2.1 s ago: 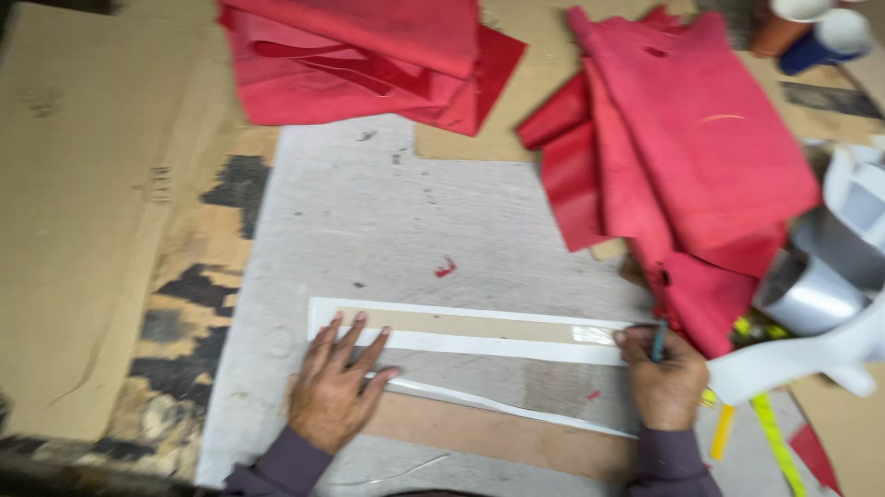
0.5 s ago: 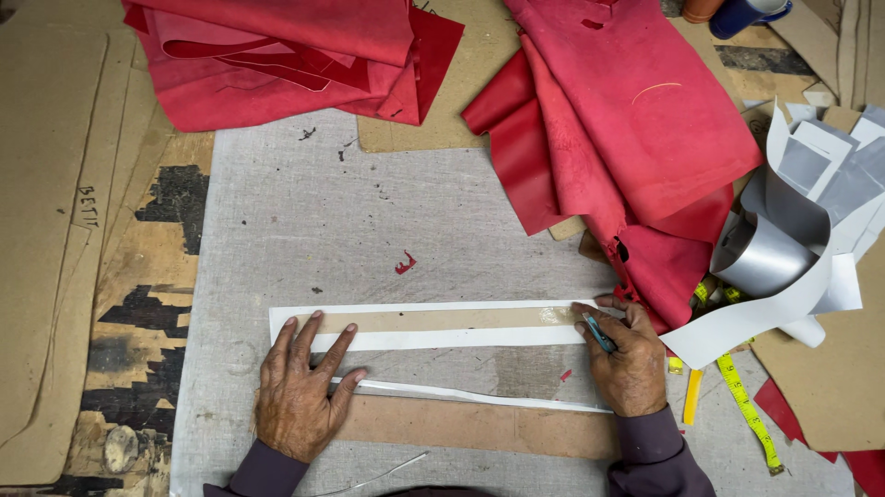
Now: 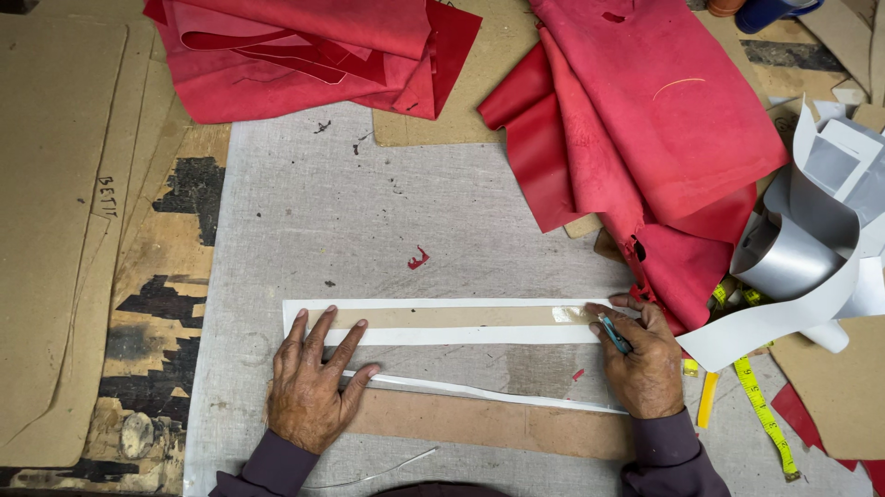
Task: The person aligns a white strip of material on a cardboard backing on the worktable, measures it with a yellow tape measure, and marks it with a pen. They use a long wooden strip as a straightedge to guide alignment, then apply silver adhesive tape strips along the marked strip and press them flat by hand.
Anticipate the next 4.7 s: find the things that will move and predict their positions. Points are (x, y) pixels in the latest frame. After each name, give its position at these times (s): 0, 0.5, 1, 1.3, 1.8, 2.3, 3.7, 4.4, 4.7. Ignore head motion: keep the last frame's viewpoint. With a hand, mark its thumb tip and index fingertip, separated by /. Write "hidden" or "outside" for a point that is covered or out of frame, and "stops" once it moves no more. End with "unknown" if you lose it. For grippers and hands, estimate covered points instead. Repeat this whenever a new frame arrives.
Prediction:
teal pen-like tool: (613, 333) (604, 334) (605, 341) (606, 344) (615, 345) (612, 350) (597, 367) (597, 372) (629, 405)
narrow beige cardboard template: (456, 316) (451, 317) (452, 323) (452, 326) (461, 328) (459, 333) (447, 348) stops
left hand: (376, 375)/(363, 328) (368, 372)/(353, 326) (322, 347)/(322, 320) (313, 345)/(317, 323) (321, 345)/(327, 326) (318, 349)/(324, 329) (301, 366)/(307, 344) (292, 375)/(299, 351) (298, 425)/(290, 399)
right hand: (594, 327)/(594, 307) (583, 331)/(585, 308) (583, 338)/(585, 315) (585, 341)/(587, 318) (595, 342)/(596, 321) (594, 346)/(596, 324) (572, 364)/(581, 343) (567, 372)/(578, 351) (584, 412)/(605, 386)

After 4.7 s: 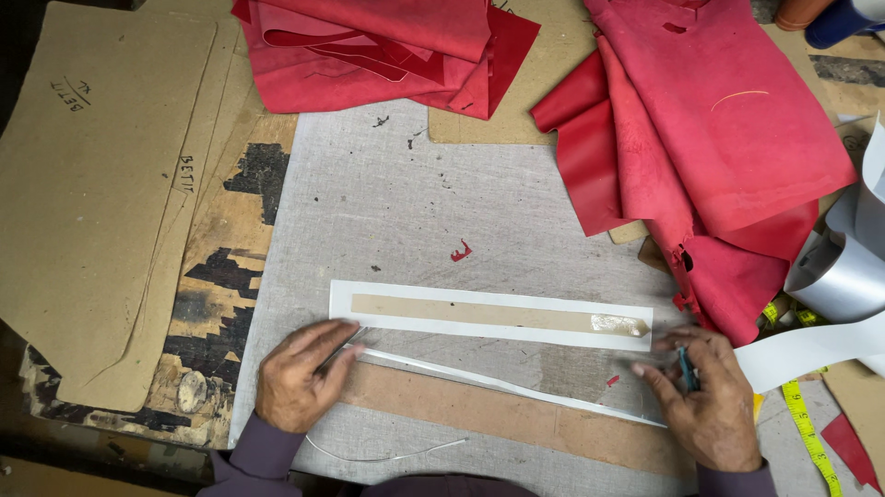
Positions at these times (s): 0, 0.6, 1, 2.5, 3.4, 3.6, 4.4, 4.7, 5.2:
teal pen-like tool: (686, 369) (698, 456) (826, 467) (715, 328) (735, 361) (740, 366) (700, 318) (604, 254) (582, 230)
long brown wooden strip: (505, 416) (510, 424) (540, 431) (481, 306) (485, 357) (486, 357) (479, 360) (476, 364) (471, 341)
left hand: (361, 351)/(355, 328) (371, 422)/(376, 376) (340, 417)/(332, 387) (295, 298)/(285, 270) (299, 328)/(299, 302) (301, 334)/(300, 309) (310, 338)/(309, 311) (301, 343)/(299, 317) (302, 314)/(299, 291)
right hand: (637, 373)/(661, 350) (667, 474)/(683, 435) (771, 454)/(760, 439) (661, 315)/(670, 310) (678, 364)/(683, 357) (682, 368)/(687, 361) (668, 313)/(659, 326) (587, 266)/(593, 293) (571, 243)/(581, 271)

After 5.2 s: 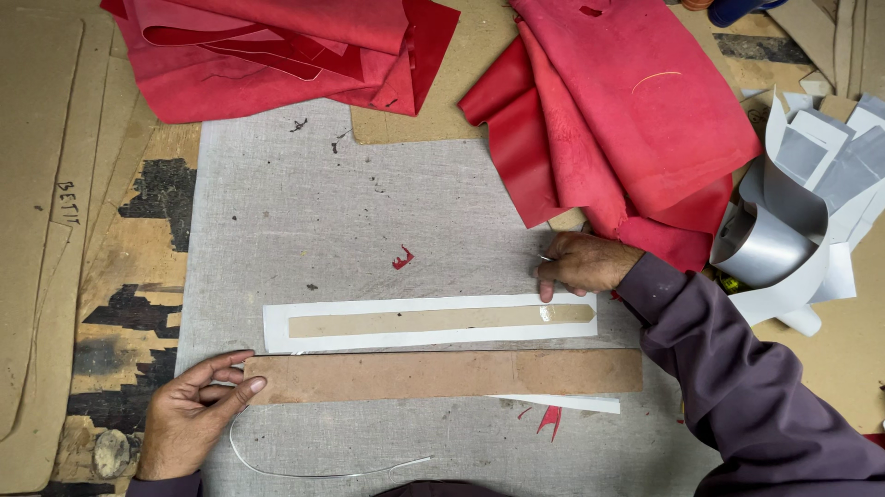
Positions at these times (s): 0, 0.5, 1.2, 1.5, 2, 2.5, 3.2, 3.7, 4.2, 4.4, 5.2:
teal pen-like tool: (546, 258) (550, 262) (554, 268) (556, 272) (594, 348) (588, 388) (586, 372) (588, 371) (585, 368) (584, 367) (831, 457)
long brown wooden strip: (444, 374) (448, 377) (449, 381) (450, 382) (450, 400) stops
left hand: (255, 385)/(247, 358) (261, 389)/(253, 361) (260, 397)/(251, 368) (261, 400)/(252, 370) (248, 393)/(234, 370) (312, 384)/(315, 361) (311, 373)/(318, 353) (312, 373)/(318, 352) (310, 370)/(315, 351) (310, 369)/(316, 350) (353, 383)/(350, 374)
right hand: (537, 273)/(549, 300) (542, 278)/(555, 303) (543, 286)/(557, 313) (546, 290)/(559, 314) (569, 346)/(561, 324) (583, 375)/(568, 355) (597, 363)/(565, 342) (599, 364)/(567, 342) (599, 360)/(567, 339) (597, 360)/(566, 339) (795, 430)/(810, 425)

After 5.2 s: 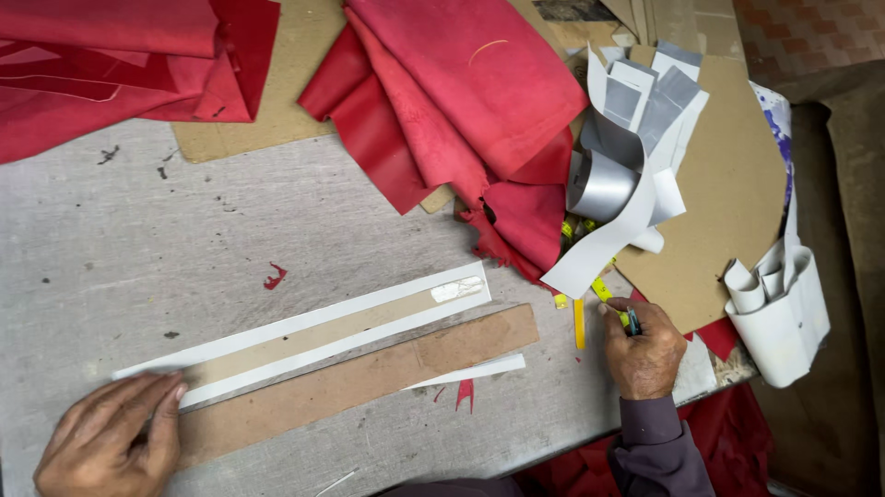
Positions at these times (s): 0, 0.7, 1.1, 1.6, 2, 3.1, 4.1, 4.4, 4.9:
teal pen-like tool: (632, 322) (663, 360) (659, 381) (711, 401) (617, 470) (575, 406) (530, 390) (522, 383) (521, 378)
yellow tape measure: (600, 289) (600, 289) (600, 289) (659, 339) (598, 354) (619, 310) (553, 324) (545, 317) (546, 312)
left hand: (182, 392)/(178, 383) (381, 495)/(381, 474) outside/(356, 484) outside/(338, 480) outside (522, 376)/(533, 356) (473, 282)/(477, 274) (466, 275)/(470, 268) (470, 270)/(471, 262)
right hand: (606, 309)/(615, 301) (636, 353)/(652, 341) (624, 375)/(628, 360) (683, 396)/(698, 385) (582, 440)/(579, 425) (538, 395)/(543, 374) (504, 382)/(495, 365) (497, 376)/(489, 357) (497, 372)/(490, 351)

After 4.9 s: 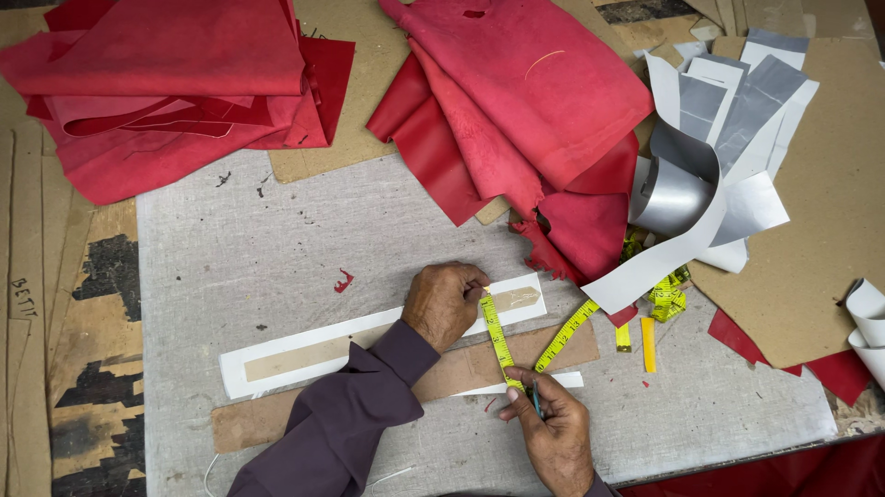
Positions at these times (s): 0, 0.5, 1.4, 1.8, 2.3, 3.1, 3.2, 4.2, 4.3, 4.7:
teal pen-like tool: (536, 402) (529, 402) (518, 420) (511, 423) (525, 421) (522, 410) (521, 410) (519, 409) stops
yellow tape measure: (563, 335) (558, 338) (549, 357) (543, 360) (557, 359) (552, 348) stops
left hand: (483, 290)/(485, 282) (468, 302)/(484, 294) (476, 353)/(475, 311) (470, 355)/(469, 314) (482, 354)/(483, 313) (481, 349)/(480, 304) (481, 349)/(480, 304) (478, 344)/(471, 284) (479, 344)/(472, 289) (465, 338)/(470, 299)
right hand: (510, 393)/(507, 371) (504, 395)/(501, 374) (491, 410)/(490, 390) (483, 414)/(482, 393) (496, 412)/(496, 389) (493, 402)/(493, 382) (493, 402)/(493, 382) (491, 401)/(492, 382) (491, 402)/(492, 383) (491, 405)/(491, 389)

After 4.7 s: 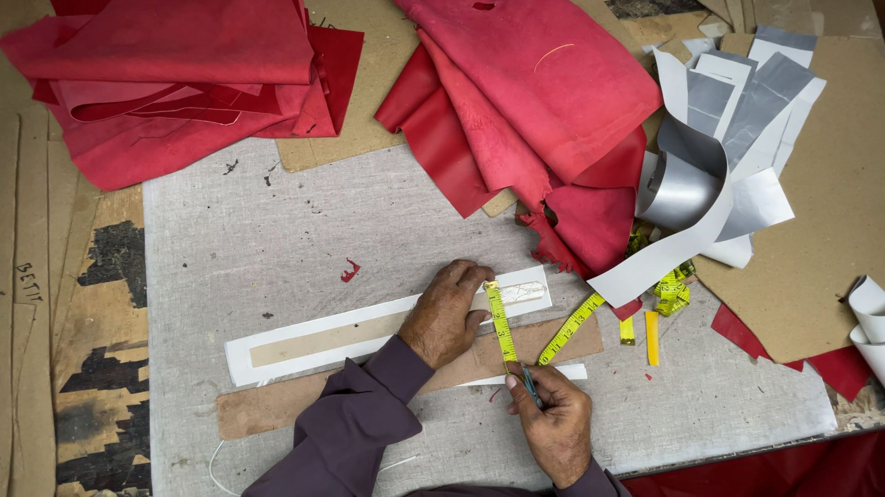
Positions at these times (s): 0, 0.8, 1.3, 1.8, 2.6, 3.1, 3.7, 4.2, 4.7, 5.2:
left hand: (485, 316)/(491, 277) (473, 316)/(477, 289) (476, 314)/(477, 289) (475, 313)/(479, 297) (480, 315)/(485, 292) (477, 321)/(482, 294) stops

